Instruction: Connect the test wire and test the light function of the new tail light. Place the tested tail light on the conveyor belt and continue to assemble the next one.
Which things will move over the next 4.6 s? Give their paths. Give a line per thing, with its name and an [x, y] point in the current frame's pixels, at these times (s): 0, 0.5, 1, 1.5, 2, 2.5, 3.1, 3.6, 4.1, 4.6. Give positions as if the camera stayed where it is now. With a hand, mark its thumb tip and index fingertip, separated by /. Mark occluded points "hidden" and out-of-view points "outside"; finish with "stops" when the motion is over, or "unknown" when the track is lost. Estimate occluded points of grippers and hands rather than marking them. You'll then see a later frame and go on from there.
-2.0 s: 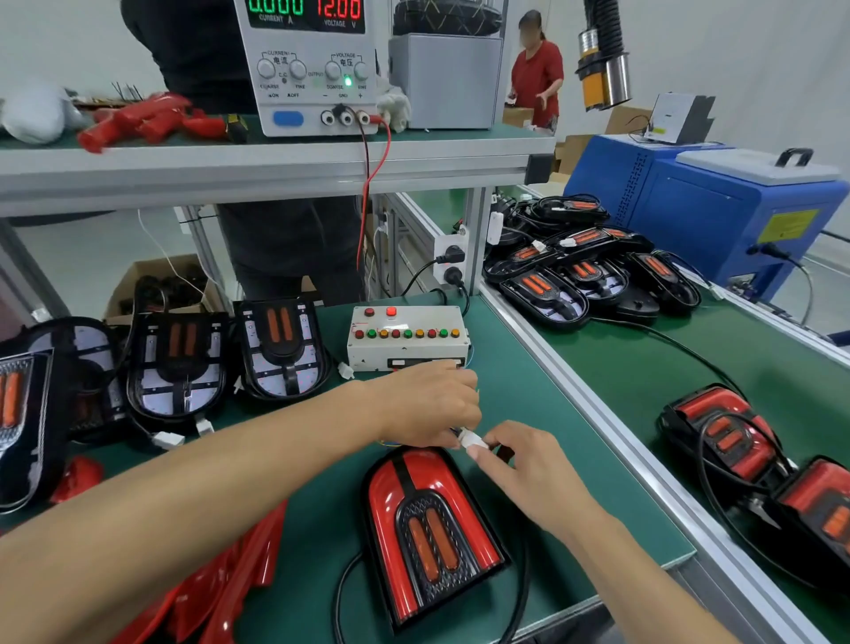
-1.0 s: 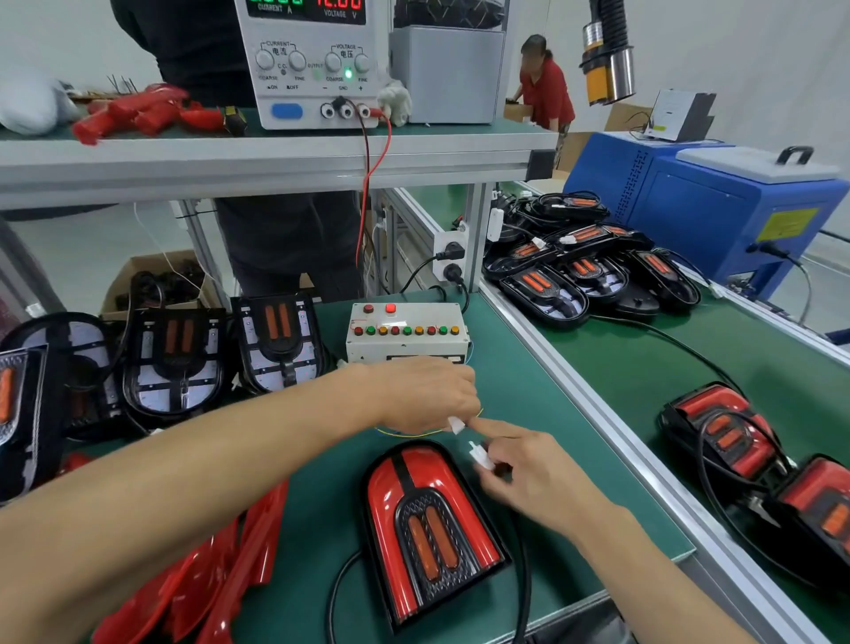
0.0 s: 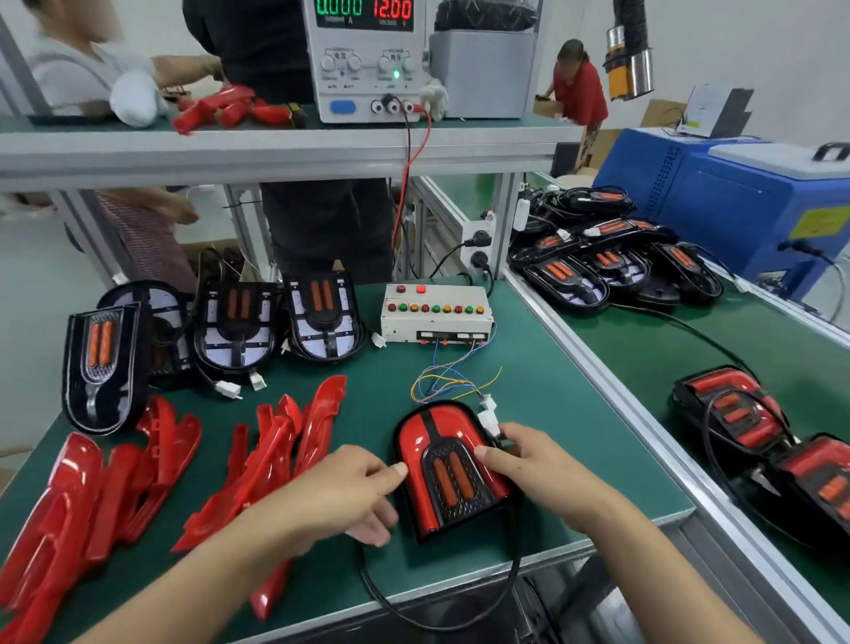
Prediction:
red and black tail light with cable: [450, 469] [441, 438] [420, 450] [461, 390] [495, 340] [598, 340] outside outside outside outside
left hand: [403, 464]/[391, 497] [381, 401]/[411, 417] [371, 383]/[411, 395] unknown
right hand: [472, 448]/[469, 446] [504, 419]/[491, 433] [583, 254]/[587, 289] unknown

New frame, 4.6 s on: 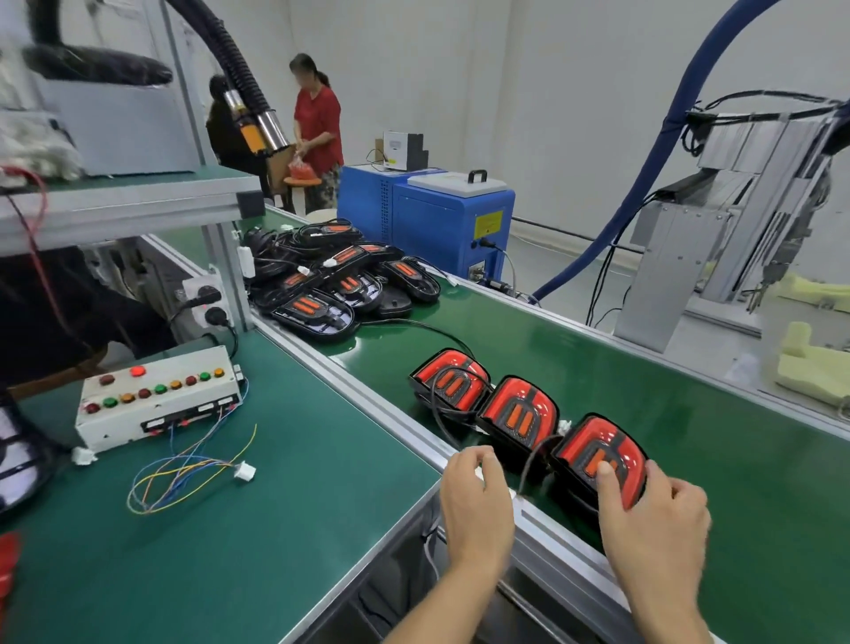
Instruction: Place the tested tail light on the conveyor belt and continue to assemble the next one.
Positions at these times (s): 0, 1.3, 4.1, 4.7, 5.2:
black tail light housing with cable: hidden hidden outside [66, 560] [51, 641]

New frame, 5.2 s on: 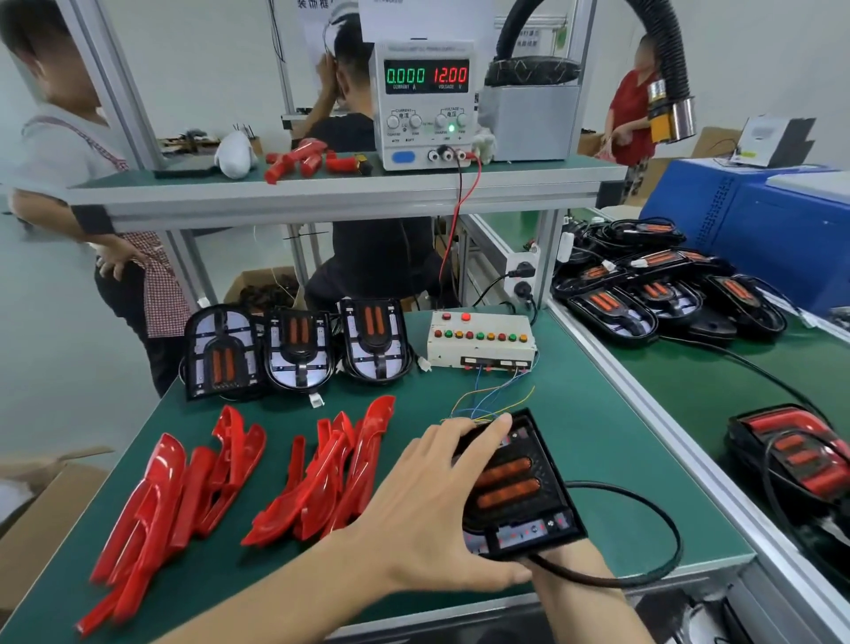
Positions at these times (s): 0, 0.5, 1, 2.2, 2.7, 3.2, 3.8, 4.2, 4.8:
black tail light housing with cable: [511, 487] [501, 500] [490, 492] [445, 486] [409, 520] [409, 520] [409, 520] [446, 502] [447, 510]
curved red plastic trim cover: [333, 517] [333, 517] [333, 517] hidden [326, 564] [351, 480] [454, 423] [433, 450] [437, 463]
left hand: [524, 572]/[508, 414] [513, 578]/[497, 427] [517, 550]/[482, 437] [449, 478]/[439, 443] [351, 494]/[330, 500] [350, 487]/[336, 491] [376, 471]/[353, 497] [401, 516]/[377, 509] [400, 499]/[384, 498]

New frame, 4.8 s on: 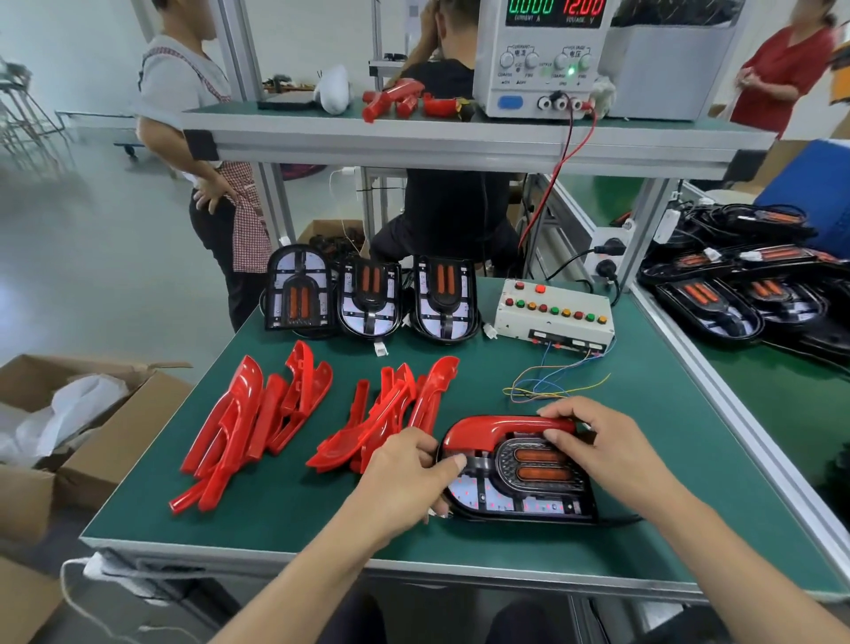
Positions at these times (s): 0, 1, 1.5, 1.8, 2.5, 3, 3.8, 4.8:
curved red plastic trim cover: [499, 429] [519, 425] [517, 425] [515, 427] [513, 429] [509, 429] [505, 429] [494, 428]
left hand: [460, 456]/[443, 452] [478, 407]/[485, 409] [474, 405]/[491, 412] [479, 414]/[488, 410] [481, 421]/[487, 410] [477, 422]/[485, 410] [474, 412]/[481, 412] [479, 406]/[482, 410]
right hand: [546, 435]/[541, 423] [559, 439]/[557, 422] [557, 432]/[554, 416] [555, 438]/[551, 419] [563, 427]/[553, 409] [554, 420]/[542, 415] [547, 421]/[539, 413] [515, 431]/[515, 424]

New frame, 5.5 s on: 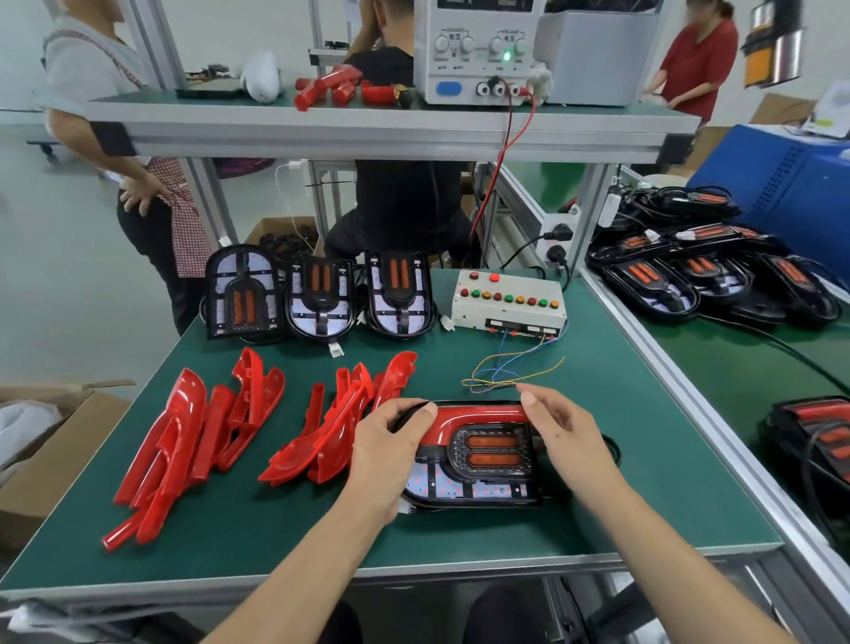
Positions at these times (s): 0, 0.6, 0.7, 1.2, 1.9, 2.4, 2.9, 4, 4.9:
black tail light housing with cable: [473, 459] [472, 461] [472, 461] [472, 461] [478, 451] [482, 452] [480, 452] [493, 451] [487, 444]
curved red plastic trim cover: [467, 416] [467, 417] [466, 417] [467, 417] [466, 409] [473, 409] [472, 410] [495, 414] [488, 405]
curved red plastic trim cover: [250, 382] [250, 382] [250, 382] [250, 382] [250, 382] [250, 382] [250, 382] [239, 352] [419, 410]
left hand: [432, 407]/[433, 404] [435, 403]/[438, 404] [436, 402]/[439, 405] [436, 406]/[440, 400] [426, 413]/[431, 405] [428, 412]/[443, 408] [419, 410]/[437, 408] [256, 391]/[264, 374] [433, 416]/[427, 412]
right hand: [520, 396]/[511, 392] [505, 409]/[500, 402] [505, 408]/[501, 402] [506, 408]/[503, 406] [517, 403]/[512, 404] [530, 407]/[524, 405] [528, 407]/[524, 409] [539, 428]/[542, 438] [532, 425]/[522, 433]

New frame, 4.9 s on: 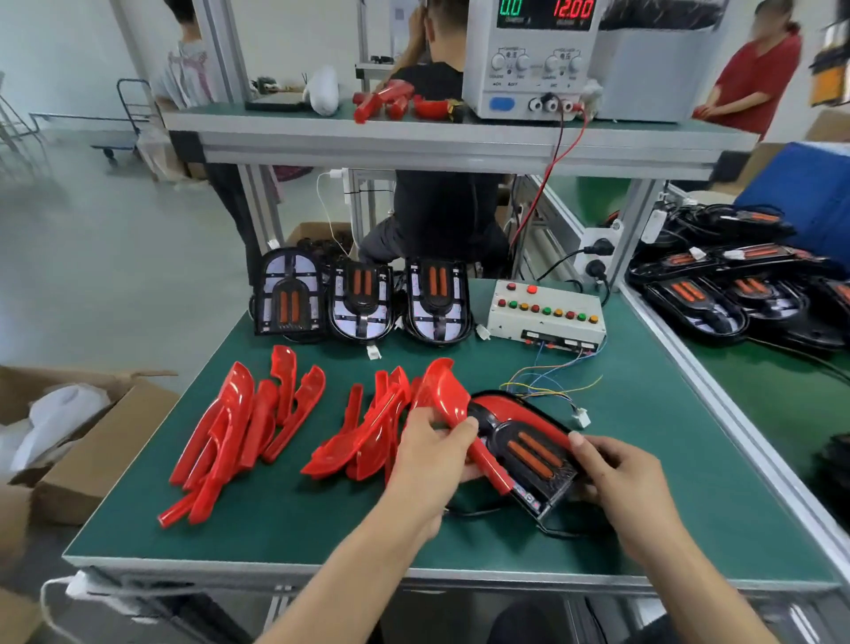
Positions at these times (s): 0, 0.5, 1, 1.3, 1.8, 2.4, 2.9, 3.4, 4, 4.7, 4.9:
black tail light housing with cable: [523, 454] [515, 434] [510, 426] [508, 426] [505, 422] [506, 394] [507, 397] [503, 403] [496, 411] [497, 417] [491, 418]
curved red plastic trim cover: [526, 416] [528, 398] [522, 389] [520, 390] [517, 383] [518, 363] [520, 365] [517, 371] [510, 376] stops
curved red plastic trim cover: [458, 416] [482, 424] [467, 414] [472, 416] [467, 414] [465, 391] [467, 406] [465, 412] [457, 419] [456, 426] [459, 426]
left hand: [473, 422]/[466, 418] [489, 425]/[477, 431] [475, 414]/[448, 387] [489, 411]/[452, 383] [500, 415]/[496, 415] [513, 411]/[495, 405] [451, 373]/[469, 375] [454, 379]/[465, 374] [448, 377]/[460, 378] [449, 376]/[459, 372] [451, 373]/[459, 368]
right hand: [571, 439]/[560, 446] [567, 435]/[570, 428] [560, 429]/[563, 425] [561, 427]/[562, 426] [564, 423]/[556, 423] [509, 447]/[493, 458] [509, 459]/[495, 461] [504, 469]/[490, 470] [498, 470]/[484, 479] [477, 475]/[484, 542] [527, 430]/[530, 471]

